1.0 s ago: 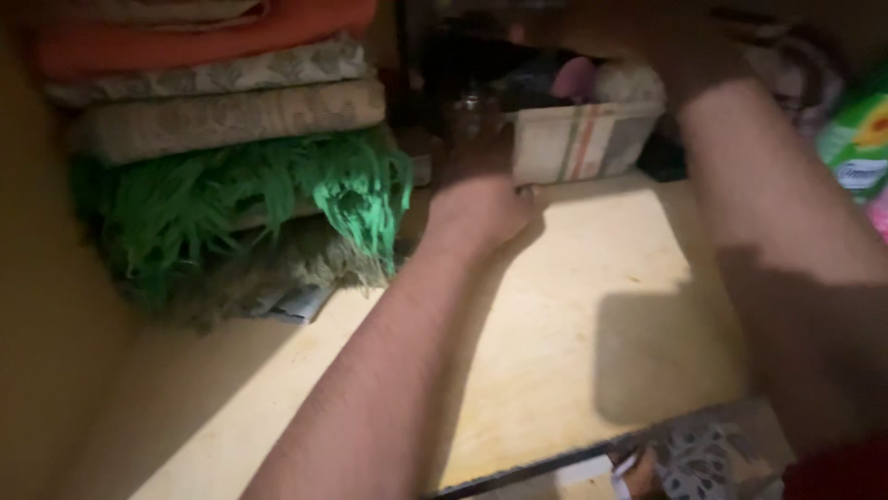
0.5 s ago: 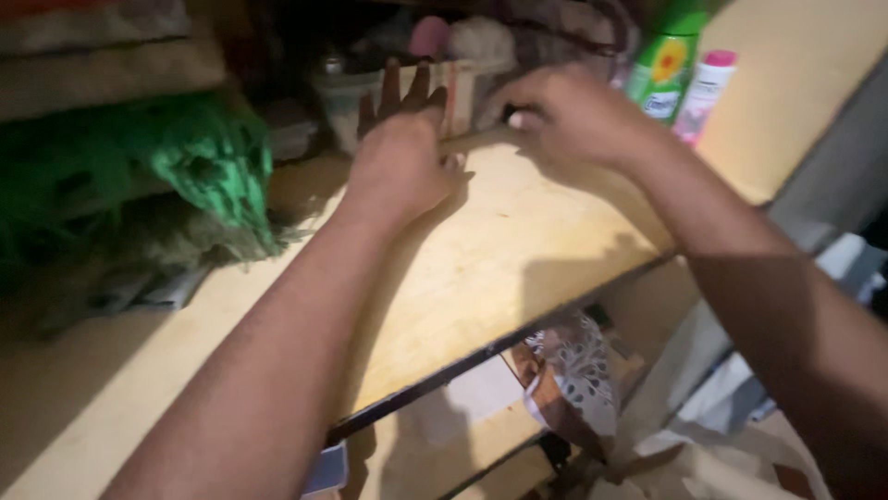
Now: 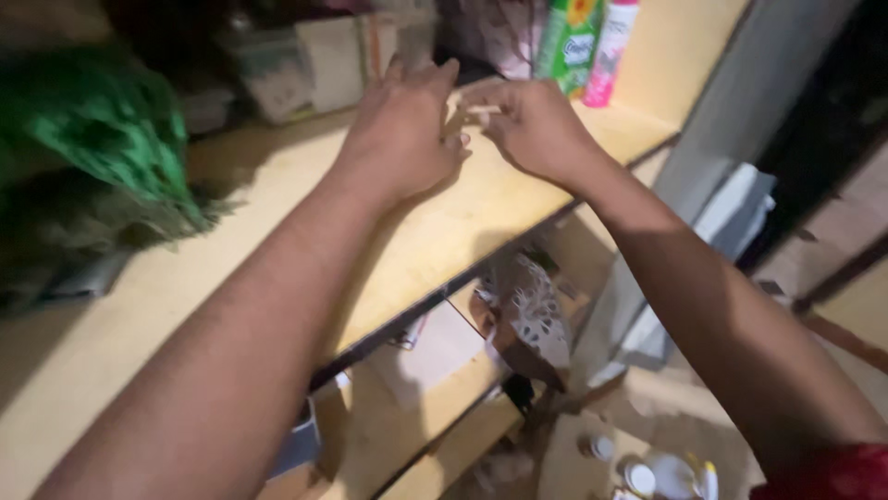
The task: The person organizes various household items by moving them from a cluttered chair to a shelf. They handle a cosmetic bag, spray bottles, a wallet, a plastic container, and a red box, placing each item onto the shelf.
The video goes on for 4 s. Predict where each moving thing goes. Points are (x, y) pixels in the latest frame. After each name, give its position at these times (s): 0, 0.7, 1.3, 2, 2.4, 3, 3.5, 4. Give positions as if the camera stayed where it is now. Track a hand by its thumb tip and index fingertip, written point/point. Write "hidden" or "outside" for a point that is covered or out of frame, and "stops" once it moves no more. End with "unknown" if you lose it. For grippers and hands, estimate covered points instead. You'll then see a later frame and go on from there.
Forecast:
small clear lidded plastic container: hidden outside outside outside outside outside outside (627, 473)
left hand: (464, 145)/(450, 58) (715, 231)/(732, 165) (732, 423)/(727, 384) outside outside outside/(635, 485) (636, 449)/(673, 455) (599, 422)/(646, 429)
right hand: (480, 121)/(464, 102) (715, 186)/(701, 165) (787, 421)/(778, 409) outside outside outside (699, 493)/(689, 488) (678, 446)/(674, 443)

